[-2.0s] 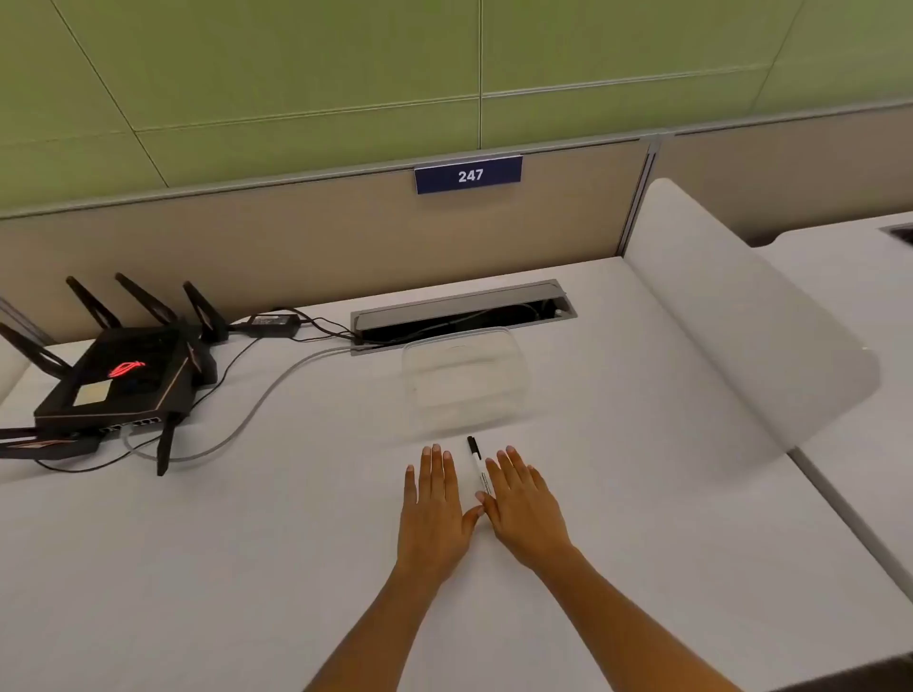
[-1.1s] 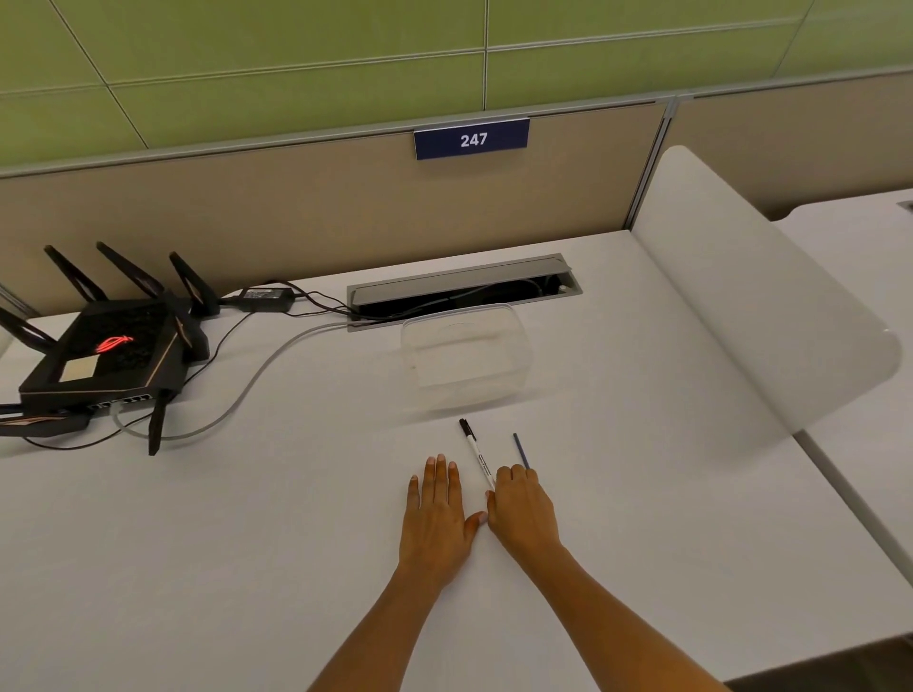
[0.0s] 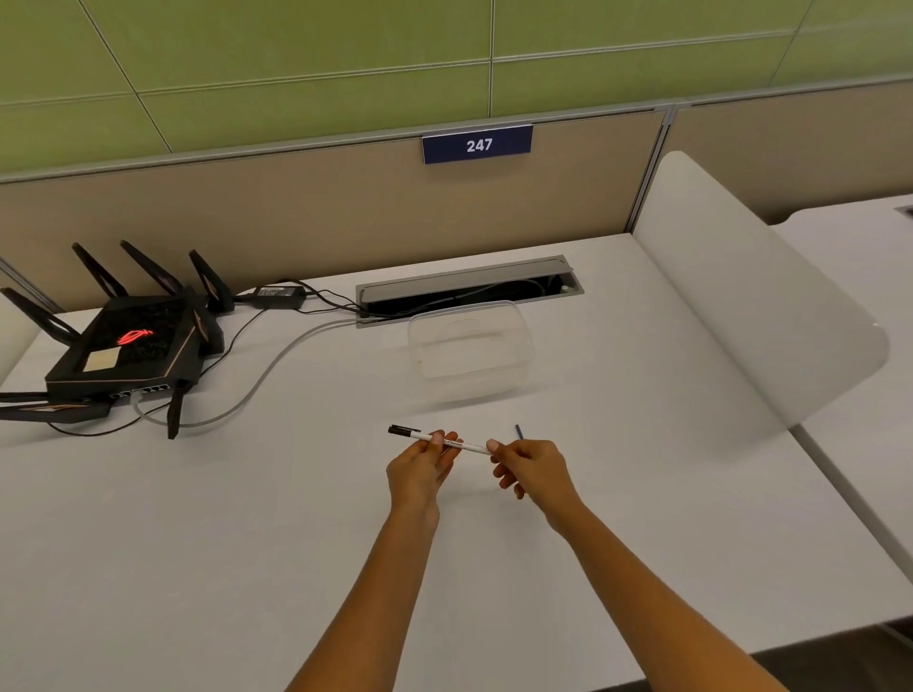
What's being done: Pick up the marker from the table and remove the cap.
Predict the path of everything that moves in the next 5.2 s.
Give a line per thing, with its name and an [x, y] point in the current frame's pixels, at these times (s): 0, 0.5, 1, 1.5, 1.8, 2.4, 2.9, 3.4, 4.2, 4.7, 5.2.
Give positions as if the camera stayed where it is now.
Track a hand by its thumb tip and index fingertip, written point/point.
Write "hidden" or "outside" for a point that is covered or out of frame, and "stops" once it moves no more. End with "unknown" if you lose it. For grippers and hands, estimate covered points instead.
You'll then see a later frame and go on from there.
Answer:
white marker with black tip cap: [442, 441] [443, 435] [438, 419] [443, 417] [440, 419] [444, 421] [446, 419] [443, 416] [440, 418] [438, 422] [433, 417]
left hand: [443, 439]/[447, 439] [441, 430]/[444, 431] [435, 414]/[440, 413] [435, 412]/[440, 411] [433, 413]/[438, 413] [436, 414]/[441, 414] [439, 412]/[444, 412] [438, 410]/[441, 410] [434, 411]/[439, 411] stops
right hand: [490, 444]/[491, 464] [501, 429]/[498, 463] [502, 420]/[499, 430] [507, 408]/[502, 432] [502, 418]/[499, 424] [507, 410]/[504, 430] [508, 417]/[504, 420] [510, 414]/[504, 418] [515, 403]/[505, 428] [506, 416]/[499, 423] [502, 409]/[496, 424]

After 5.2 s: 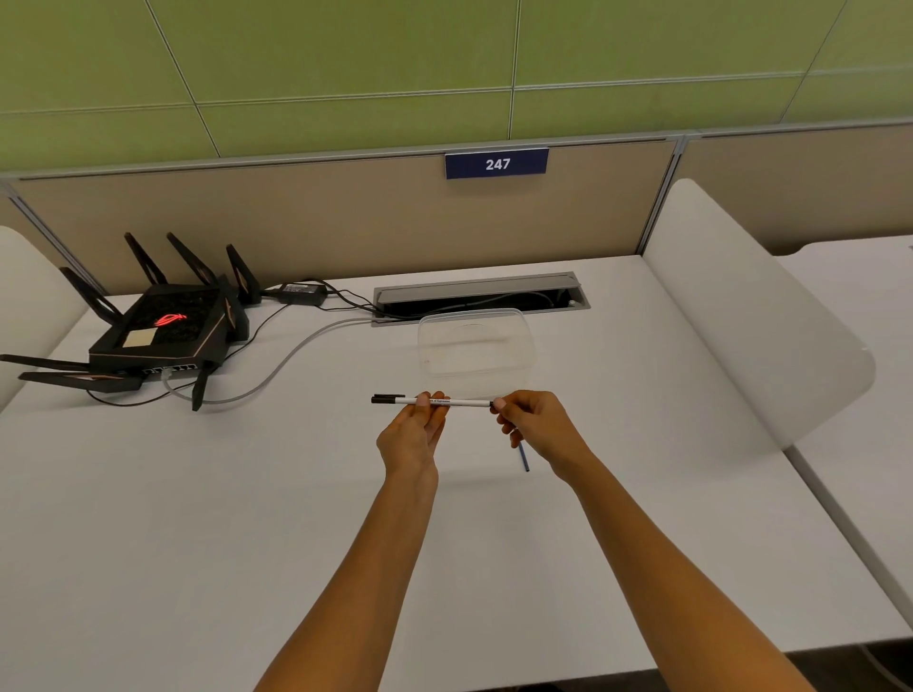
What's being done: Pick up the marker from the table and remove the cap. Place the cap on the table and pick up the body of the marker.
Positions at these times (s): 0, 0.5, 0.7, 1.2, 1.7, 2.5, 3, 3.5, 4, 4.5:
white marker with black tip cap: [431, 401] [433, 399] [437, 391] [402, 390] [420, 397] [421, 398] [430, 408] [468, 428] [480, 436] [489, 443]
black marker end plug: [495, 405] [495, 403] [499, 395] [576, 405] [579, 435] [575, 454] stops
left hand: [427, 397]/[433, 399] [429, 393]/[435, 395] [435, 388]/[440, 392] [402, 384]/[408, 388] [417, 391]/[422, 394] [418, 392]/[424, 395] [431, 404]/[434, 405] [465, 439]/[453, 423] [464, 508]/[427, 471] [463, 507]/[426, 469]
right hand: [497, 402]/[490, 415] [497, 398]/[495, 406] [502, 395]/[498, 400] [590, 407]/[586, 405] [592, 453]/[587, 447] [589, 472]/[585, 465] [548, 447]/[553, 437] [471, 441]/[469, 445] [473, 446]/[473, 441] [477, 461]/[476, 458]

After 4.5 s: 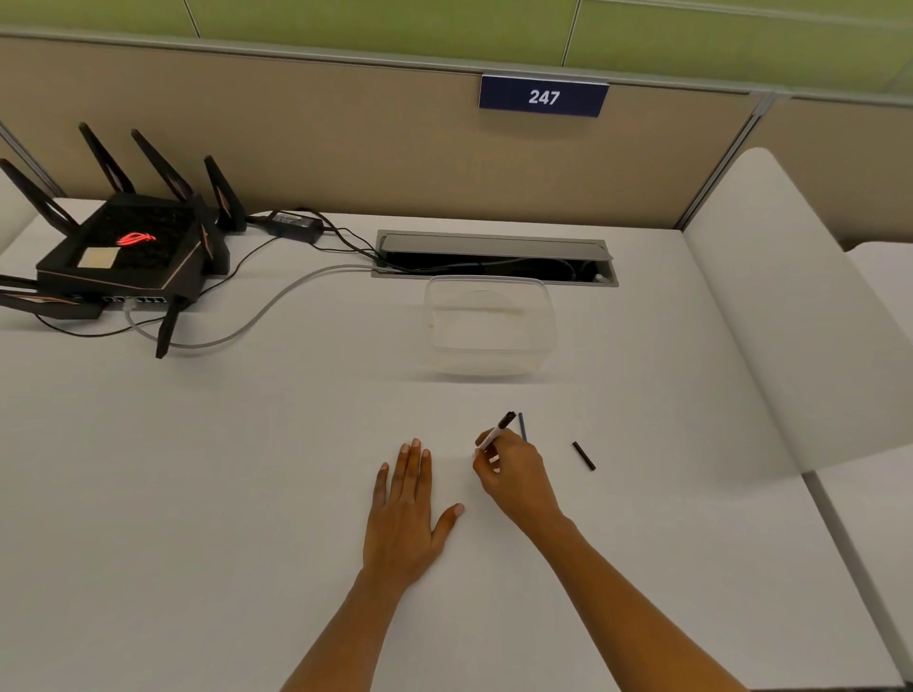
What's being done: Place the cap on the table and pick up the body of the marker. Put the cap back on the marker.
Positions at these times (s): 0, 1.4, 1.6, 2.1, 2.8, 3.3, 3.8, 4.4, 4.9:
white marker with black tip cap: [494, 434] [490, 426] [498, 411] [494, 372] [456, 408] [432, 428] [402, 438] [398, 429] [394, 413]
thin blue ink refill: hidden hidden [470, 454] [462, 426] [462, 426] [462, 426] [462, 437] [454, 418] [447, 331]
left hand: [456, 502]/[419, 452] [450, 494]/[406, 454] [452, 491]/[408, 452] [453, 492]/[407, 449] [438, 442]/[425, 428] [435, 430]/[434, 427] [400, 440]/[404, 434] [393, 430]/[401, 422] [392, 414]/[398, 406]
right hand: [477, 452]/[477, 448] [476, 444]/[476, 443] [481, 437]/[482, 438] [474, 411]/[479, 412] [457, 453]/[468, 456] [452, 472]/[460, 470] [472, 433]/[478, 441] [472, 435]/[475, 434] [454, 334]/[458, 340]

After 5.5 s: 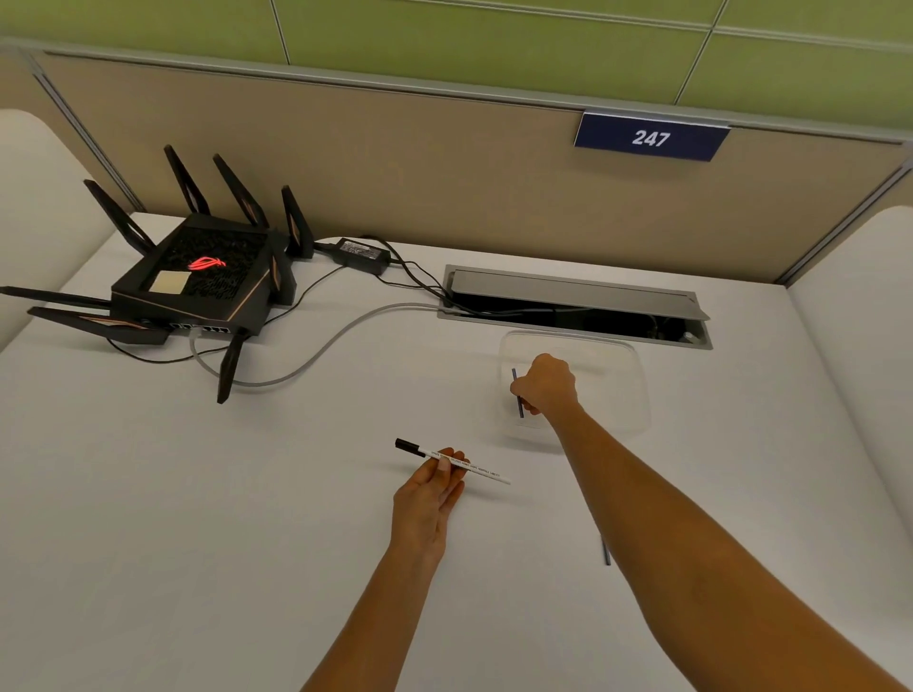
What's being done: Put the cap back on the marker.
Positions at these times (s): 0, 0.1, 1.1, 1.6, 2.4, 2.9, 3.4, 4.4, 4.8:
white marker with black tip cap: [452, 461] [452, 457] [465, 464] [482, 487] [490, 496] [494, 495] [493, 487] [506, 479] [511, 479]
thin blue ink refill: [605, 552] [605, 552] [605, 552] [615, 547] [617, 543] [613, 546] [616, 546] [638, 566] [646, 567]
left hand: [447, 462]/[455, 453] [447, 457]/[455, 449] [461, 465]/[469, 456] [477, 487]/[485, 477] [484, 494]/[494, 488] [489, 494]/[497, 487] [488, 489]/[496, 481] [500, 477]/[508, 474] [504, 479]/[512, 473]
right hand: [515, 386]/[528, 387] [514, 386]/[527, 388] [576, 376]/[577, 391] [606, 517]/[609, 523] [611, 551]/[616, 556] [608, 545]/[611, 555] [600, 542]/[604, 540] [621, 542]/[617, 534] [626, 537]/[620, 531]

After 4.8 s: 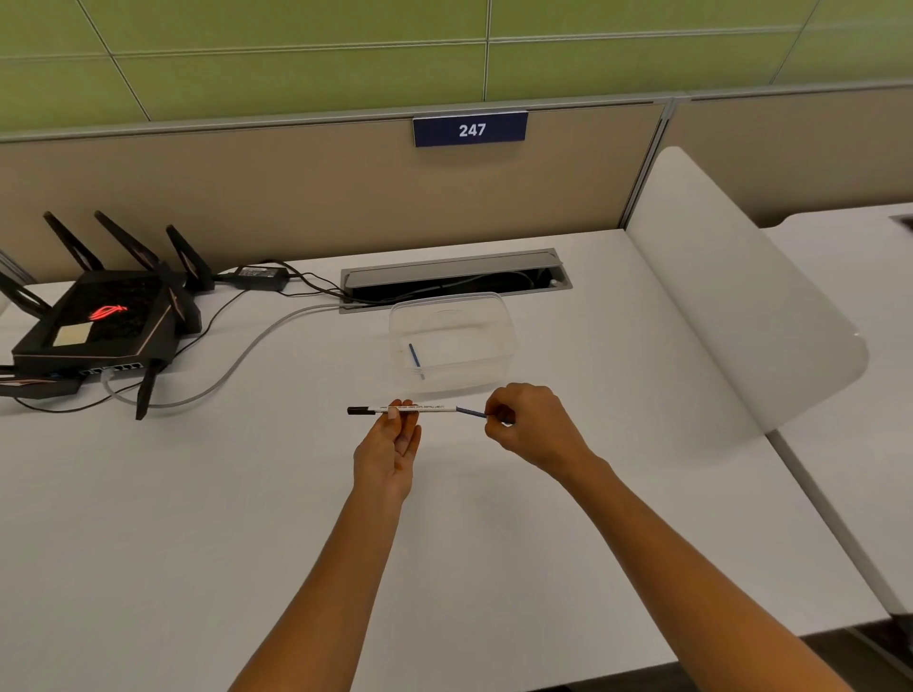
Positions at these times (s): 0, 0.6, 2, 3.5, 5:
white marker with black tip cap: [402, 410] [422, 412] [418, 424] stops
black marker end plug: hidden hidden [513, 424] [475, 422] [482, 428]
left hand: [397, 410]/[402, 404] [418, 414]/[424, 408] [413, 426]/[417, 426] [407, 417]/[411, 417] [410, 421]/[416, 416]
right hand: [491, 422]/[489, 420] [492, 408]/[491, 398] [525, 437]/[519, 434] [479, 420]/[471, 416] [491, 413]/[482, 426]

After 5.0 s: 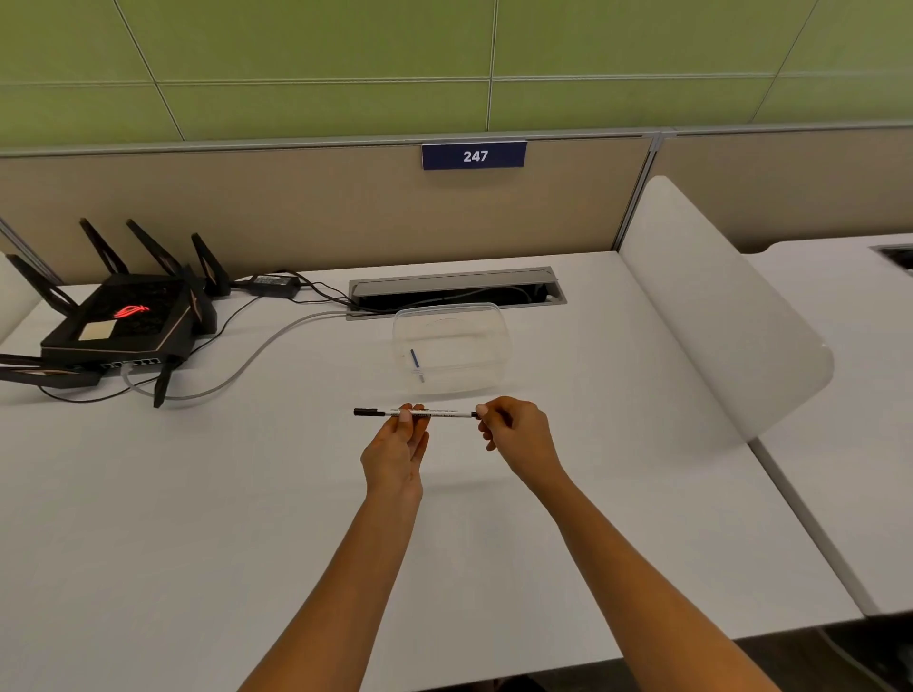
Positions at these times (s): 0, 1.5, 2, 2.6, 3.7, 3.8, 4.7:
white marker with black tip cap: [414, 412] [413, 403] [415, 402] [416, 402] [408, 396] [411, 390] [459, 420]
black marker end plug: [475, 415] [474, 403] [477, 402] [475, 400] [469, 393] [472, 402] [494, 463]
left hand: [409, 412]/[414, 408] [408, 403]/[413, 398] [411, 401]/[414, 396] [410, 401]/[415, 396] [401, 394]/[406, 390] [402, 391]/[407, 385] [455, 412]/[453, 415]
right hand: [484, 406]/[476, 418] [480, 404]/[475, 406] [484, 394]/[475, 406] [486, 397]/[481, 396] [478, 392]/[473, 391] [477, 392]/[471, 392] [461, 420]/[461, 421]

